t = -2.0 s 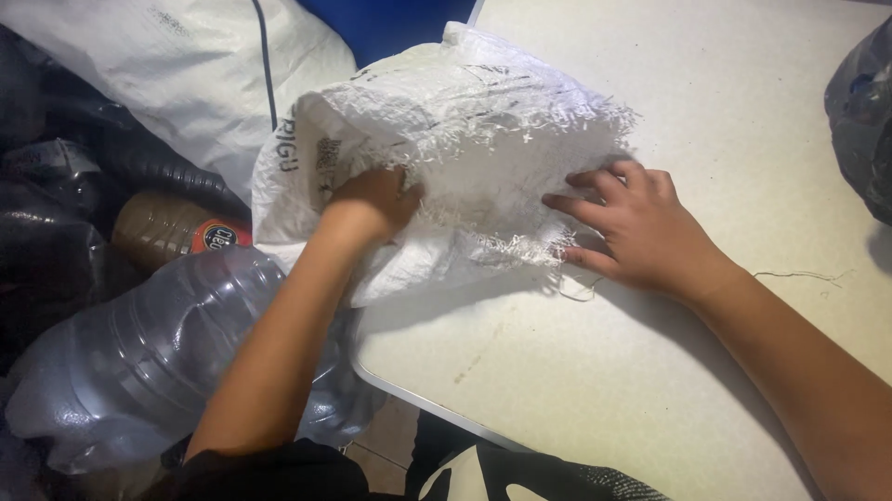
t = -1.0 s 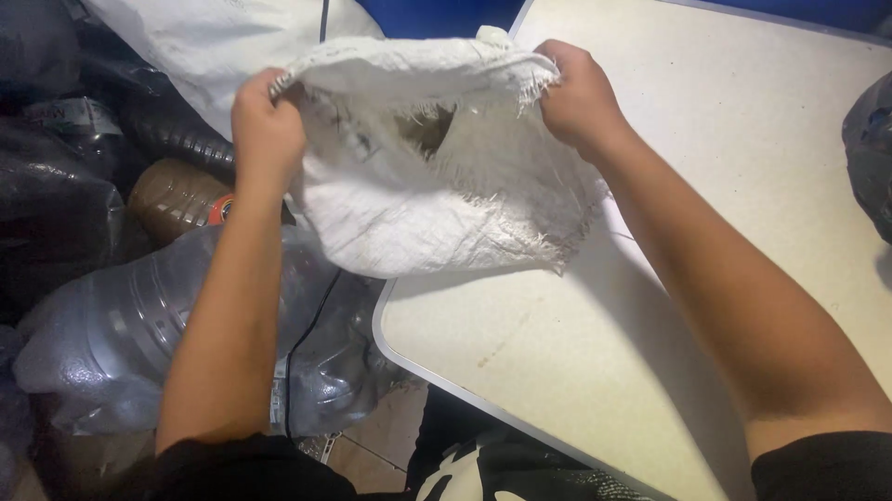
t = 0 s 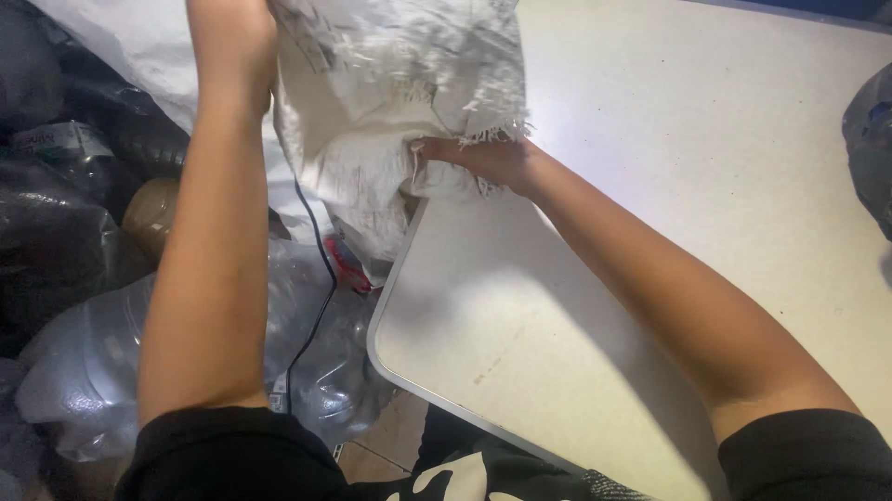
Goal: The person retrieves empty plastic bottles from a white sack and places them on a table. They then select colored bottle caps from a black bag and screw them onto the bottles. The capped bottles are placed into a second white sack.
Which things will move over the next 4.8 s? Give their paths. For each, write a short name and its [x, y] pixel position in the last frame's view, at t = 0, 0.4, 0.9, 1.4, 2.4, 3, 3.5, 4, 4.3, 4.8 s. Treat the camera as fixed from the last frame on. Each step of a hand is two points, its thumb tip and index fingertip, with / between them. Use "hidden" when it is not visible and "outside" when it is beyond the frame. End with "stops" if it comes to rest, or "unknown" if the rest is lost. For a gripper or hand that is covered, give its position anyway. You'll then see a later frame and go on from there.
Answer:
white woven sack with frayed edge: [397, 104] [447, 62] [439, 78] [423, 94] [410, 100] [395, 106] [371, 110] [368, 116] [400, 148] [471, 153]
right hand: [415, 162]/[429, 124] [425, 109]/[420, 101] [445, 82]/[431, 79] [431, 66]/[420, 62] [424, 91]/[421, 82] [438, 49]/[437, 46] [399, 36]/[391, 26] unknown

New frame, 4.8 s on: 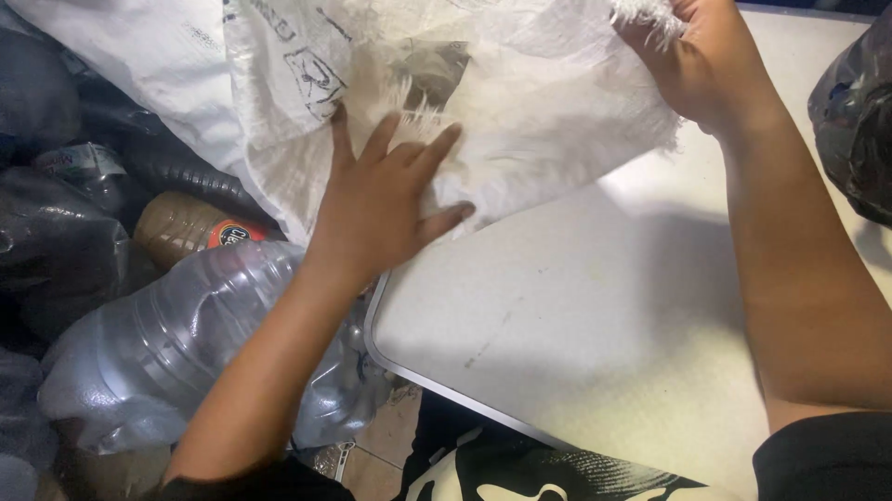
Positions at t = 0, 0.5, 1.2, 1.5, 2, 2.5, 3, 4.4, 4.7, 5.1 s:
white woven sack with frayed edge: [446, 97] [461, 123] [458, 117] [448, 133] [443, 109] [433, 102] stops
small clear bottle with red neck ring: hidden hidden hidden hidden hidden [585, 101] [771, 148] [753, 177] [740, 193] [726, 215]
left hand: [472, 208]/[448, 150] [425, 178]/[406, 115] [430, 90]/[438, 75] [439, 113]/[442, 96] [441, 94]/[411, 66] [584, 154]/[588, 139] [747, 191]/[754, 175] [734, 196]/[723, 196] [726, 201]/[716, 213] [716, 198]/[718, 206]
right hand: [624, 25]/[623, 36] [600, 41]/[623, 17] [513, 201]/[497, 185] [504, 207]/[503, 187] [499, 196]/[506, 178] [621, 160]/[613, 136] [780, 197]/[770, 182] [756, 203]/[740, 202] [754, 203]/[739, 206] [746, 209]/[730, 212]

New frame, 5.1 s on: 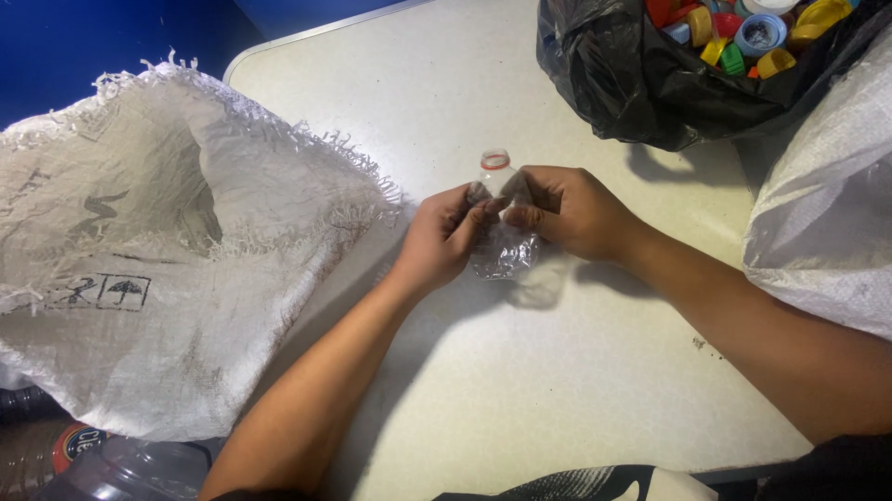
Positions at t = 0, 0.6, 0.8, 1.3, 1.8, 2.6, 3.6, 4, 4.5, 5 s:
small clear bottle with red neck ring: [503, 220] [502, 242] [502, 241] [502, 215] [492, 209] [484, 226] [492, 233] [493, 239] [504, 247] [476, 190]
red bottle cap: hidden hidden hidden hidden hidden [524, 137] [510, 182] [511, 186] [490, 154] [470, 126]
left hand: [488, 206]/[496, 210] [493, 206]/[490, 216] [495, 206]/[495, 218] [495, 199]/[494, 203] [484, 195]/[487, 190] [494, 211]/[485, 197] [503, 223]/[499, 203] [508, 229]/[502, 205] [515, 243]/[505, 220] [477, 189]/[469, 160]
right hand: [511, 213]/[504, 218] [504, 219]/[498, 216] [503, 216]/[495, 216] [517, 189]/[510, 153] outside [529, 139]/[533, 118] [531, 191]/[498, 168] [514, 200]/[506, 176] [507, 190]/[535, 198] [508, 223]/[510, 208]

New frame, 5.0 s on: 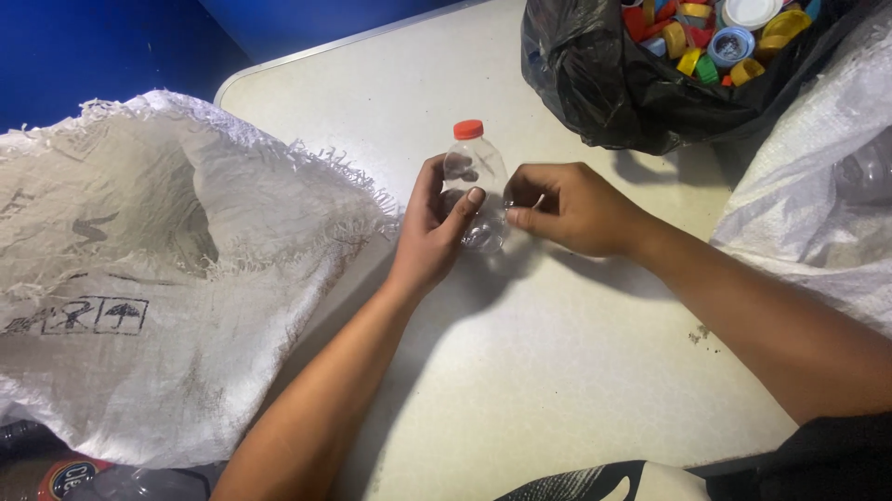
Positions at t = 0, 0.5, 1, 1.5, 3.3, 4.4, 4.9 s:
small clear bottle with red neck ring: [477, 192] [474, 156] [479, 156] [657, 21] hidden hidden hidden
red bottle cap: [468, 129] [468, 93] [480, 95] hidden hidden hidden hidden
left hand: [478, 190]/[468, 163] [476, 197]/[464, 161] [469, 195]/[459, 151] [479, 202]/[478, 166] [483, 191]/[488, 190] [508, 225]/[519, 207] [334, 271]/[330, 252]
right hand: [509, 222]/[510, 208] [501, 201]/[497, 178] [501, 199]/[497, 184] [685, 6]/outside outside [607, 216]/[605, 196] [326, 279]/[314, 272]

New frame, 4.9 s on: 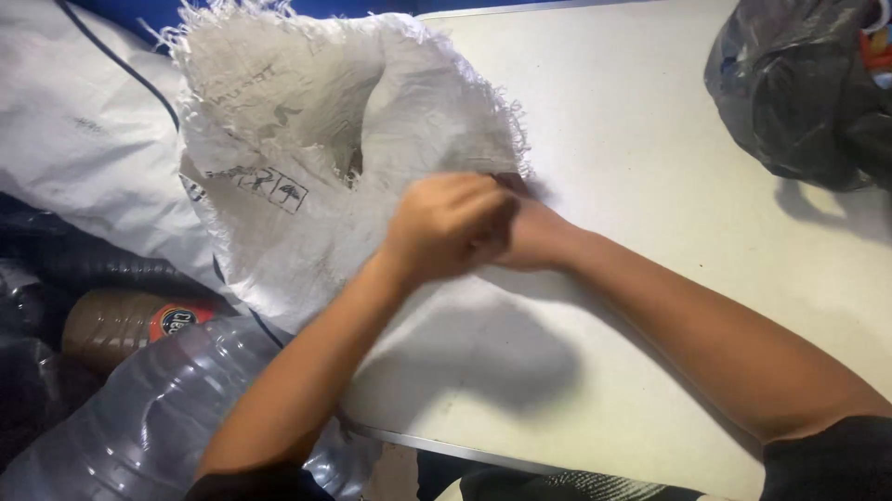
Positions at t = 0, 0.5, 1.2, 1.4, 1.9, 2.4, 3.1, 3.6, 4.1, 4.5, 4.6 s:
white woven sack with frayed edge: [341, 160] [366, 175] [382, 174] [364, 172] [370, 168] stops
crumpled clear bottle with blue neck ring: hidden hidden hidden hidden [423, 163] [723, 153] [723, 183] [717, 187] [710, 190] [713, 175] [698, 186]
left hand: [499, 224]/[506, 205] [350, 216]/[345, 181] [361, 183]/[368, 161] [347, 176]/[334, 153] [386, 174]/[366, 154] [645, 194]/[655, 194] [690, 224]/[671, 229] [693, 214]/[677, 239] [701, 226]/[661, 231] [683, 197]/[662, 226] [682, 195]/[661, 224]
right hand: [465, 231]/[453, 221] [453, 271]/[443, 255] [455, 268]/[448, 251] [452, 269]/[447, 253] [495, 203]/[479, 152] [732, 179]/[678, 161] [745, 169]/[697, 178] [737, 165]/[702, 190] [722, 173]/[698, 185] [686, 216]/[680, 196] [690, 206]/[675, 201]

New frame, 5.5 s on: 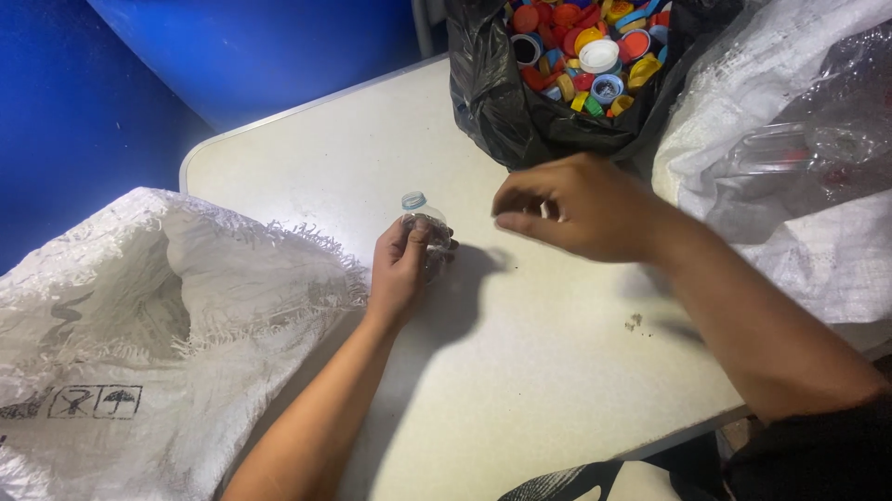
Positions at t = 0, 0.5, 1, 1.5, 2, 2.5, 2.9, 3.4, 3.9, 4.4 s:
crumpled clear bottle with blue neck ring: [425, 237] [442, 233] [445, 236] [441, 235] stops
orange-red bottle cap: hidden hidden hidden hidden hidden hidden [573, 16] [450, 192] [440, 202] [449, 206]
left hand: [425, 221]/[441, 229] [442, 220]/[451, 222] stops
right hand: [504, 224]/[503, 209] [651, 34]/[648, 11] [605, 47]/[605, 10] [598, 44]/[594, 20] [585, 48]/[585, 26] [574, 42]/[583, 18] [569, 32]/[585, 20] [456, 206]/[438, 185] [446, 219]/[429, 194] [449, 224]/[436, 180]

